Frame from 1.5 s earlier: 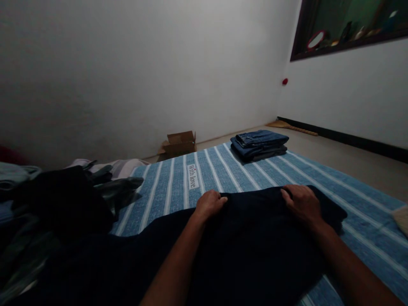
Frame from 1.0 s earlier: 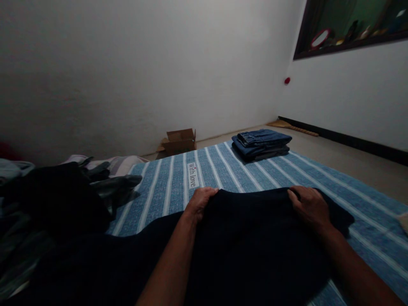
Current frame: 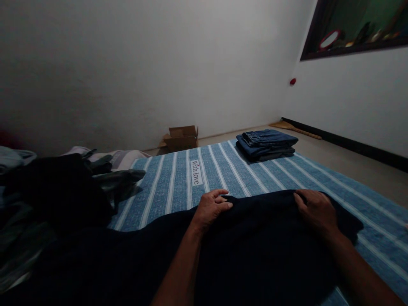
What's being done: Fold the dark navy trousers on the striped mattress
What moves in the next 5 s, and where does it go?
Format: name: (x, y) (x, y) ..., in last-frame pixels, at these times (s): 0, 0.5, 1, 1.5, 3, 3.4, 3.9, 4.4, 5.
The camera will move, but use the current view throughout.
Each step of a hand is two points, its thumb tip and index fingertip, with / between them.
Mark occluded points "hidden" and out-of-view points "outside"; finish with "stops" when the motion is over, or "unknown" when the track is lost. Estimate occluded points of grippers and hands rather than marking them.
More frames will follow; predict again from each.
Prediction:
dark navy trousers: (205, 258) (207, 259) (205, 260) (206, 260) (211, 260) (210, 258) (208, 253) (209, 247) (206, 254)
left hand: (234, 206)/(230, 194) (231, 205)/(230, 193) (232, 208)/(232, 196) (232, 212)/(229, 201) (233, 199)/(234, 206) (231, 198)/(231, 202) (227, 195)/(228, 188) (222, 192)/(226, 185) (221, 190)/(227, 185)
right hand: (296, 195)/(295, 194) (296, 196)/(296, 197) (237, 204)/(230, 199) (237, 202)/(238, 205) (237, 199)/(236, 202) (237, 197)/(234, 198) (240, 198)/(244, 192) (246, 189)/(250, 187) (324, 207)/(332, 202)

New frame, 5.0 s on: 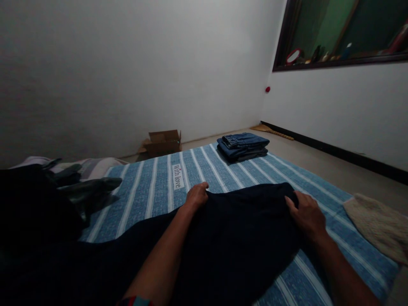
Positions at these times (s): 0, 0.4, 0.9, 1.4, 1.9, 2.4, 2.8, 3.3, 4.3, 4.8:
dark navy trousers: (188, 255) (190, 264) (206, 267) (192, 291) (197, 284) (185, 304) (186, 304) (182, 304) (184, 292) (182, 289)
left hand: (203, 193)/(209, 187) (204, 197)/(209, 192) (198, 220)/(198, 215) outside outside outside outside outside outside outside
right hand: (288, 198)/(295, 193) (289, 199)/(297, 196) (236, 250)/(235, 236) outside outside outside outside outside outside (85, 287)/(99, 277)

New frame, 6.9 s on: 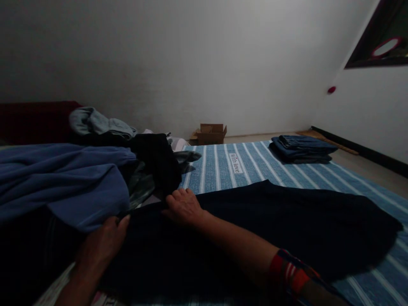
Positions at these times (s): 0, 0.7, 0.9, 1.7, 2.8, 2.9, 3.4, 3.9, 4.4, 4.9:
dark navy trousers: (249, 235) (259, 237) (259, 231) (259, 231) (259, 231) (259, 231) (259, 231) (259, 234) stops
left hand: (129, 219)/(124, 231) (133, 220)/(125, 228) (175, 214)/(171, 215) (239, 216)/(238, 199) (243, 214)/(233, 198) (239, 216)/(227, 200) (237, 222)/(232, 209) (239, 227)/(234, 210) stops
right hand: (160, 215)/(170, 204) outside/(193, 267) outside/(195, 265) outside/(190, 264) (244, 302)/(236, 258) (251, 302)/(243, 252) (261, 280)/(254, 246) (222, 193)/(224, 192) (219, 198)/(222, 194) (222, 204)/(226, 202)

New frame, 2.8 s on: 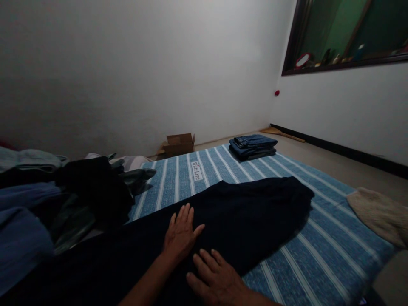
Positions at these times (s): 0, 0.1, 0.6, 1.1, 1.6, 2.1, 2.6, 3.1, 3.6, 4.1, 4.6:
dark navy trousers: (205, 238) (205, 238) (205, 238) (215, 241) (218, 240) (216, 241) (219, 238) (219, 238) (217, 242) (214, 245) (213, 245)
left hand: (201, 225)/(192, 211) (197, 228)/(186, 215) (195, 235)/(191, 222) (196, 240)/(191, 224) (198, 240)/(192, 226) (199, 240)/(192, 225) (198, 241)/(192, 228) (199, 240)/(191, 224) (198, 238)/(191, 223) (197, 237)/(189, 223) (186, 234)/(173, 224)
right hand: outside/(187, 275) outside/(194, 266) (211, 288)/(208, 255) (178, 210)/(182, 207) (178, 215)/(182, 210) (179, 221)/(184, 217) (179, 217)/(185, 211) (178, 216)/(185, 212) (187, 214)/(194, 207) (186, 209)/(195, 205) (188, 207)/(191, 203)

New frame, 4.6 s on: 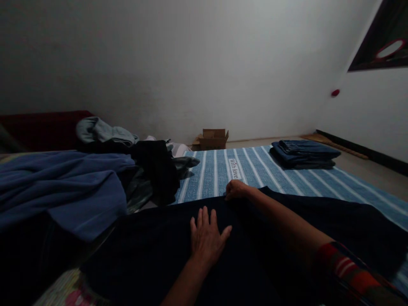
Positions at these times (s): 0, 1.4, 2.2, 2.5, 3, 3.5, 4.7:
dark navy trousers: (249, 247) (245, 246) (257, 238) (255, 240) (240, 231) stops
left hand: (227, 227)/(213, 212) (202, 235)/(194, 220) (203, 238)/(186, 228) (202, 235)/(183, 222) (194, 232)/(181, 218) (199, 226)/(188, 215) (278, 200)/(285, 201)
right hand: (226, 199)/(229, 196) (222, 198)/(224, 194) (175, 216)/(182, 212) (173, 214)/(181, 209) (203, 237)/(208, 231) (267, 243)/(265, 231) (277, 242)/(281, 219)

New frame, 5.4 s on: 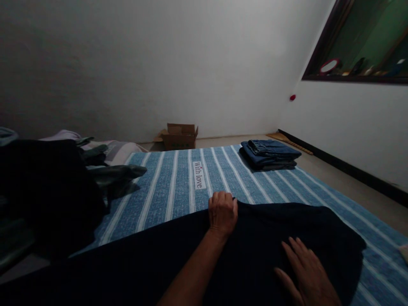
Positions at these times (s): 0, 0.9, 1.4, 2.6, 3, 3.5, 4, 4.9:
dark navy trousers: (207, 268) (203, 266) (200, 265) (200, 261) (198, 256) (207, 248) (213, 236) (208, 242)
left hand: (235, 200)/(232, 201) (234, 204)/(234, 190) (232, 200)/(233, 190) (230, 197)/(227, 199) (227, 195)/(225, 198) (238, 196)/(236, 200) (294, 230)/(297, 221) (318, 257)/(298, 222)
right hand: (277, 272)/(282, 245) (282, 272)/(287, 246) (283, 273)/(289, 245) (284, 273)/(289, 246) (285, 269)/(290, 245) (361, 264)/(351, 256) (340, 239)/(337, 233) (346, 250)/(339, 237)

